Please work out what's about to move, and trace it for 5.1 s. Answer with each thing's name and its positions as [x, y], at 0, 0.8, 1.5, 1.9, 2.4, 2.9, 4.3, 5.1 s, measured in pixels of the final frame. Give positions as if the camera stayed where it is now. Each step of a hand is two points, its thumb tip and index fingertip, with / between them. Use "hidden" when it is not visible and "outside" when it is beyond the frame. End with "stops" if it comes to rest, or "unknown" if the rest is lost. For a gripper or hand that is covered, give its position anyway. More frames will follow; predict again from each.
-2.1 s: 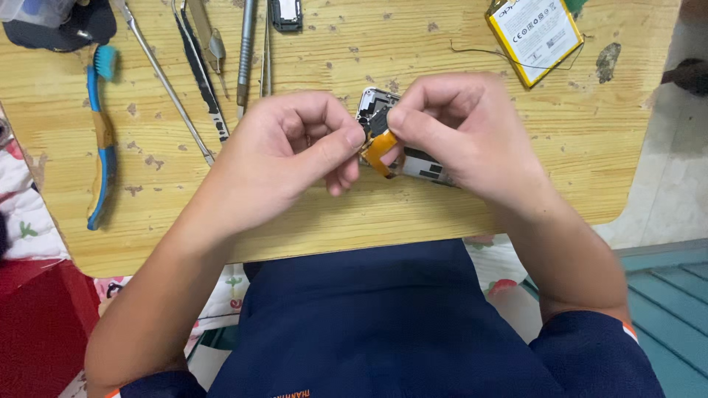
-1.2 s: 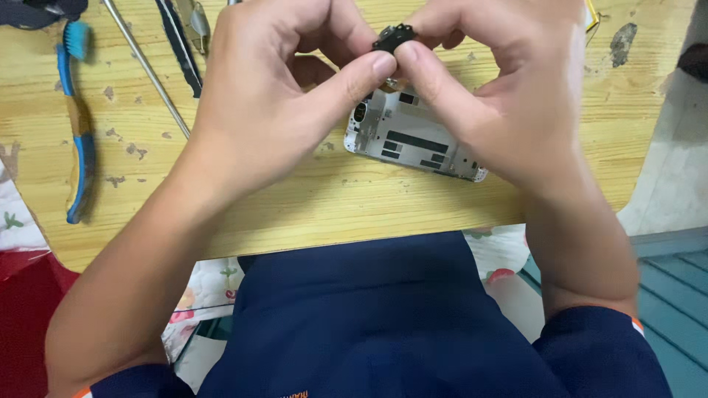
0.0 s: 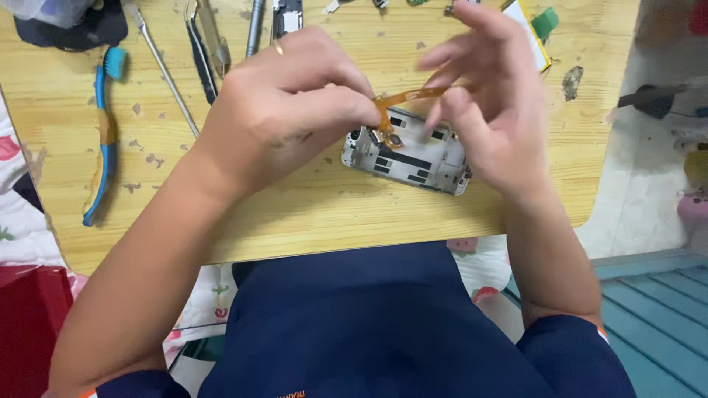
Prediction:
orange flex cable assembly: [386, 114] [405, 109] [444, 68] [430, 54] stops
white and silver phone frame: [407, 153] [407, 153] [407, 153] [407, 153] [401, 149] [411, 128] [412, 135] [410, 137]
brown precision screwdriver: [211, 31] [211, 31] [211, 31] [211, 31] [211, 31] [211, 31] outside [377, 94]
left hand: [375, 99]/[372, 117] [374, 112]/[372, 77] [328, 49]/[332, 40] [195, 28]/[212, 44] [196, 63]/[168, 67] outside outside [370, 115]/[371, 88]
right hand: [447, 85]/[458, 11] [397, 110]/[408, 92] [459, 67]/[459, 60] [463, 55]/[462, 16] [369, 176]/[379, 108] [375, 157]/[398, 120] stops

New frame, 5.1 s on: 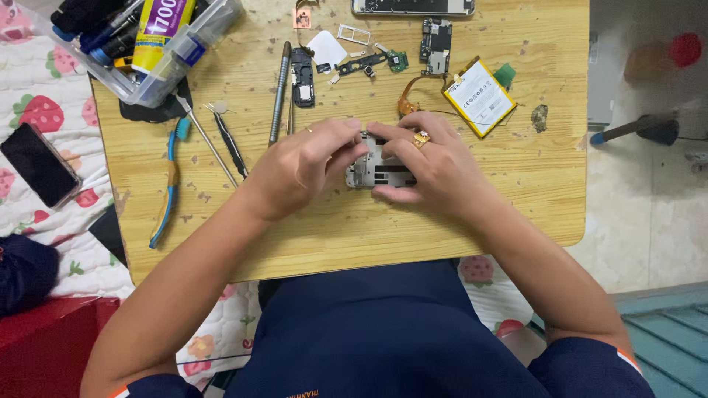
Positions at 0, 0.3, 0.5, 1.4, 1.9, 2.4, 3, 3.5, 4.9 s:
white and silver phone frame: [389, 164] [390, 164] [390, 166] [388, 166] [388, 165] [389, 164] [383, 160] [398, 158] [395, 117]
brown precision screwdriver: [361, 134] [362, 133] hidden hidden hidden hidden [322, 116] [283, 100] [231, 85]
left hand: [359, 150]/[352, 129] [361, 148]/[357, 127] [362, 155]/[376, 133] [364, 143]/[375, 129] [357, 145]/[367, 129] [360, 151]/[367, 130] [337, 128]/[315, 98] [319, 115]/[289, 73] [282, 88]/[212, 45]
right hand: [371, 182]/[389, 156] [373, 184]/[389, 158] [375, 182]/[390, 156] [372, 186]/[389, 150] [371, 184]/[392, 153] [371, 184]/[394, 155] [366, 186]/[369, 141] [350, 170]/[356, 157] [425, 113]/[399, 104]

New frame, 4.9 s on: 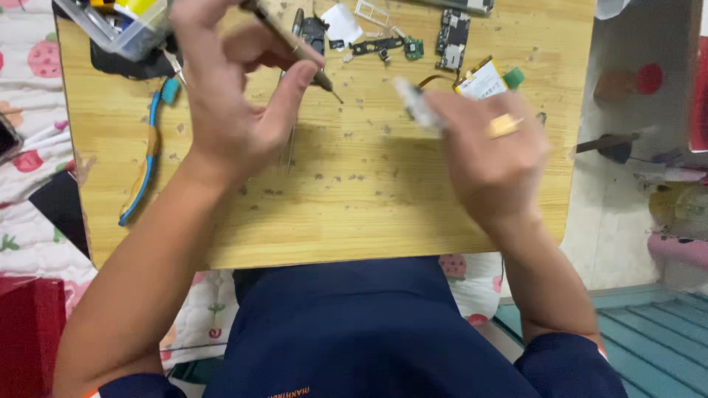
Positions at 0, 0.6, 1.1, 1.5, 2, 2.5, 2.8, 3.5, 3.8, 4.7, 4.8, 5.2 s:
white and silver phone frame: [420, 107] [443, 152] [417, 166] [415, 161] [406, 162] [408, 158] [418, 157] [416, 160] stops
brown precision screwdriver: [290, 42] [360, 15] [332, 24] [312, 31] [289, 38] [313, 46] stops
silver perforated tweezers: [290, 144] [290, 144] [290, 144] [290, 144] [290, 144] [316, 93] [378, 29] [405, 84] [410, 79] [404, 86] [402, 90] [411, 105]
left hand: [311, 59]/outside [362, 26]/[360, 17] unknown
right hand: [462, 106]/[432, 93] [433, 132]/[429, 96] [406, 145]/[399, 107] [400, 141]/[395, 101] [392, 142]/[389, 104] [400, 139]/[392, 98] [406, 136]/[399, 91] [403, 138]/[393, 95] stops

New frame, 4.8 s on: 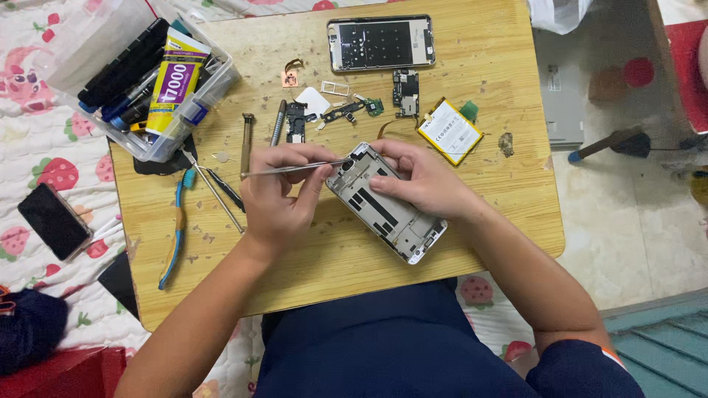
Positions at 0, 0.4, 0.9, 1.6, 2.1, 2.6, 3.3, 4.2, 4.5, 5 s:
white and silver phone frame: [386, 203] [387, 202] [388, 203] [387, 203] [388, 202] [386, 201] [381, 201] [352, 125] [363, 123] [368, 157]
silver perforated tweezers: [291, 168] [295, 177] [297, 182] [294, 182] [294, 183] [283, 177] [295, 166] [242, 127] [275, 143] [284, 146]
left hand: [326, 166]/[301, 161] [332, 168]/[304, 167] [334, 172]/[308, 170] [327, 173]/[300, 170] [330, 174]/[302, 169] [325, 175]/[294, 170] [297, 180]/[306, 189] [299, 149]/[267, 149] [336, 184]/[298, 168] [336, 175]/[305, 172]
right hand: [368, 182]/[354, 154] [369, 182]/[356, 154] [367, 184]/[354, 157] [367, 184]/[355, 156] [366, 187]/[354, 155] [366, 187]/[355, 153] [370, 187]/[359, 151] [393, 164]/[387, 123] [397, 159]/[392, 128] [395, 150]/[381, 134]

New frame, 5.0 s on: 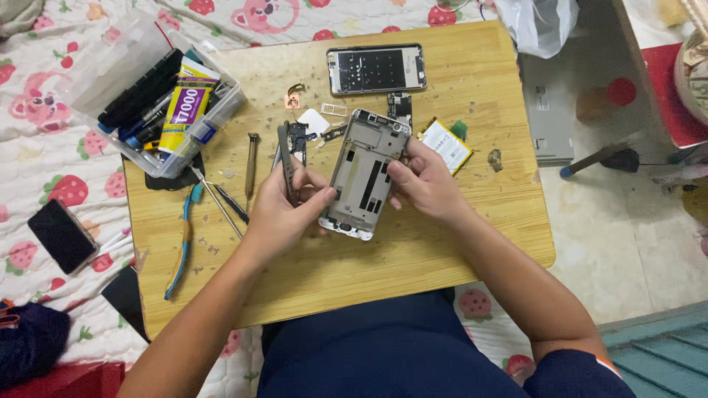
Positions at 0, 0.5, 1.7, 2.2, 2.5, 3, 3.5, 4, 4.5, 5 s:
white and silver phone frame: [365, 174] [368, 183] [364, 195] [366, 189] [364, 189] [365, 193] [357, 199] stops
silver perforated tweezers: [287, 164] [302, 175] [229, 145] [222, 159] stops
gray metal craft knife: [278, 155] [278, 155] [278, 155] [278, 155] [278, 155] [278, 155] [271, 147] [259, 167] [277, 181] [277, 179]
left hand: [335, 189]/[306, 187] [347, 212]/[317, 200] [217, 173]/[224, 157] [226, 221]/[232, 220] [239, 199]/[237, 201] [252, 166]/[235, 171] [271, 160]/[257, 161] [293, 172]/[277, 165] [304, 190]/[291, 178] [305, 187]/[293, 178]
right hand: [389, 166]/[377, 152] [395, 163]/[374, 149] [377, 192]/[360, 159] [382, 189]/[366, 156] [382, 190]/[367, 157] [378, 191]/[361, 160] [373, 198]/[355, 162] [357, 235]/[357, 166] stops

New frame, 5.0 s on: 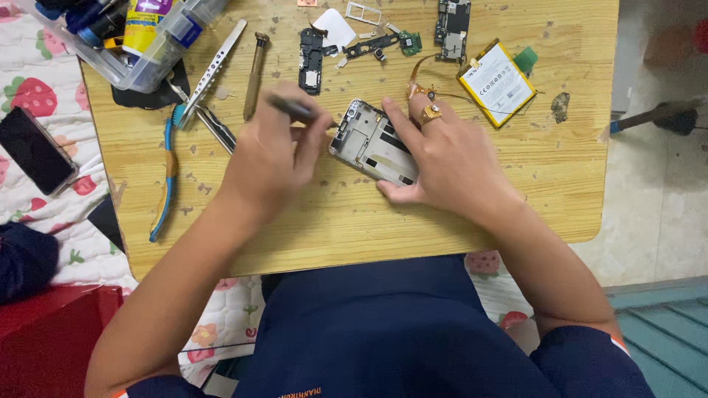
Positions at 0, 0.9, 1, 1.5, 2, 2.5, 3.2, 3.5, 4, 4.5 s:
white and silver phone frame: [379, 145] [379, 147] [379, 147] [381, 147] [375, 160] [375, 163] [376, 162] stops
gray metal craft knife: [299, 112] [296, 112] [296, 112] [331, 145] [360, 204] [352, 204] [348, 200] [363, 209] [294, 94] [366, 208]
left hand: [325, 121]/[310, 108] [323, 119]/[306, 107] [324, 118]/[308, 107] [349, 142]/[339, 134] [363, 187]/[358, 192] [358, 198]/[358, 187] [348, 179]/[351, 175] [365, 192]/[363, 196] [324, 99]/[308, 99] [364, 188]/[366, 192]
right hand: [380, 186]/[389, 99] [378, 188]/[388, 102] [377, 188]/[388, 102] [376, 189]/[391, 102] [367, 197]/[394, 117] [366, 201]/[397, 121] [368, 200]/[398, 120] [363, 199]/[399, 121] [367, 196]/[402, 118] [367, 194]/[402, 118]

